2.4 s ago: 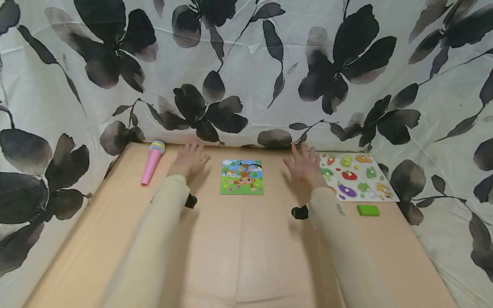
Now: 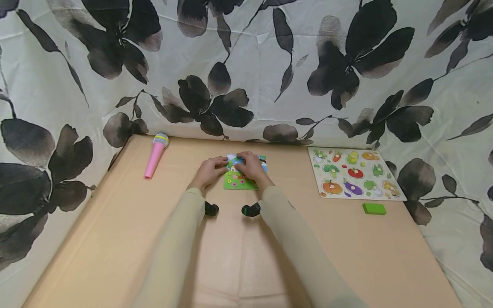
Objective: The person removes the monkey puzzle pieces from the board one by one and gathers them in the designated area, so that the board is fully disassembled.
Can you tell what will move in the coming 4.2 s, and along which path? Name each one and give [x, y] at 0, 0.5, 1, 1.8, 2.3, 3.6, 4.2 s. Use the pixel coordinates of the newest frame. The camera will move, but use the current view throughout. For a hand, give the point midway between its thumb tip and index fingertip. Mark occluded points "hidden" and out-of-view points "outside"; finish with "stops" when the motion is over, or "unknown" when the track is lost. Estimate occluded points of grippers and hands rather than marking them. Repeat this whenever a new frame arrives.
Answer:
blue and green corner puzzle piece: [234, 162] [234, 162] [234, 162] [235, 160] [235, 160] [263, 152] [277, 159]
right hand: [233, 159] [232, 160] [232, 159] [231, 161] [231, 162] [262, 152] [278, 158]

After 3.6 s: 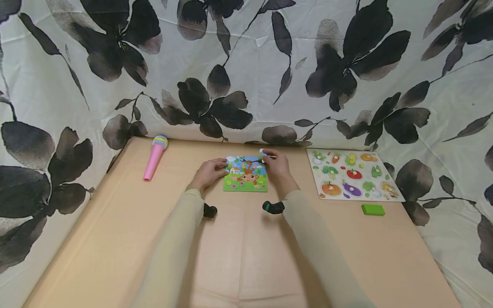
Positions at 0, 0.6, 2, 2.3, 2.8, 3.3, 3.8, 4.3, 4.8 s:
blue and green corner puzzle piece: [263, 154] [276, 160] [272, 161] stops
right hand: [261, 154] [278, 159] [272, 161] [272, 161] [270, 161] [265, 157] [247, 157] [237, 163] [237, 164]

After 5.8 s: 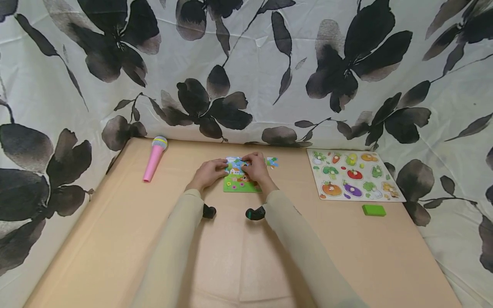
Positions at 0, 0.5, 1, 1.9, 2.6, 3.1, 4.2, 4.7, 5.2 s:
blue and brown edge puzzle piece: [244, 163] [249, 160] [265, 158] [285, 162] stops
right hand: [240, 164] [246, 158] [265, 156] [288, 161] [289, 161] [286, 162] [253, 164] [251, 167] [252, 168]

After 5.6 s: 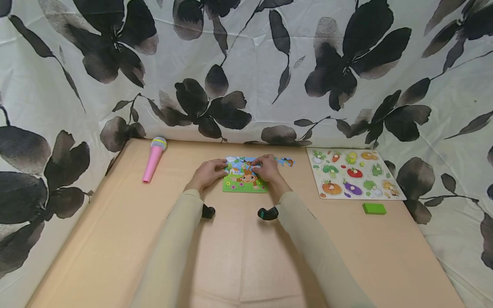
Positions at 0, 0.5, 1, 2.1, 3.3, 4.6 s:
blue sky corner puzzle piece: [256, 163] [257, 163] [267, 161] [303, 161] stops
right hand: [251, 168] [251, 165] [261, 160] [304, 160] [304, 163] [242, 166]

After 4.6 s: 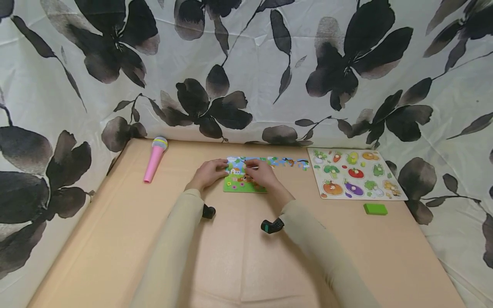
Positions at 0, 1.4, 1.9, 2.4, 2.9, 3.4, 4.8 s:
puzzle piece with little house: [234, 173] [234, 173] [234, 172] [235, 173] [234, 172] [234, 171] [277, 172]
right hand: [243, 166] [234, 172] [234, 174] [233, 174] [233, 173] [235, 171] [278, 171]

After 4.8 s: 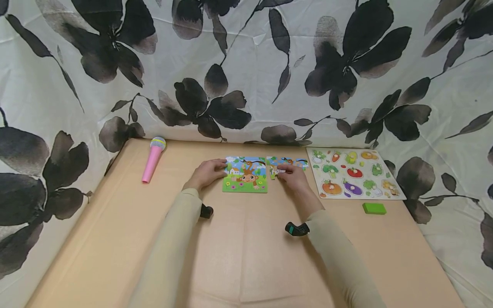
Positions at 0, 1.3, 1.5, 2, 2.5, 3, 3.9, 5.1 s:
right hand: [277, 170] [273, 173] [273, 173] [263, 167] [247, 166] [245, 170] [240, 172] [241, 173]

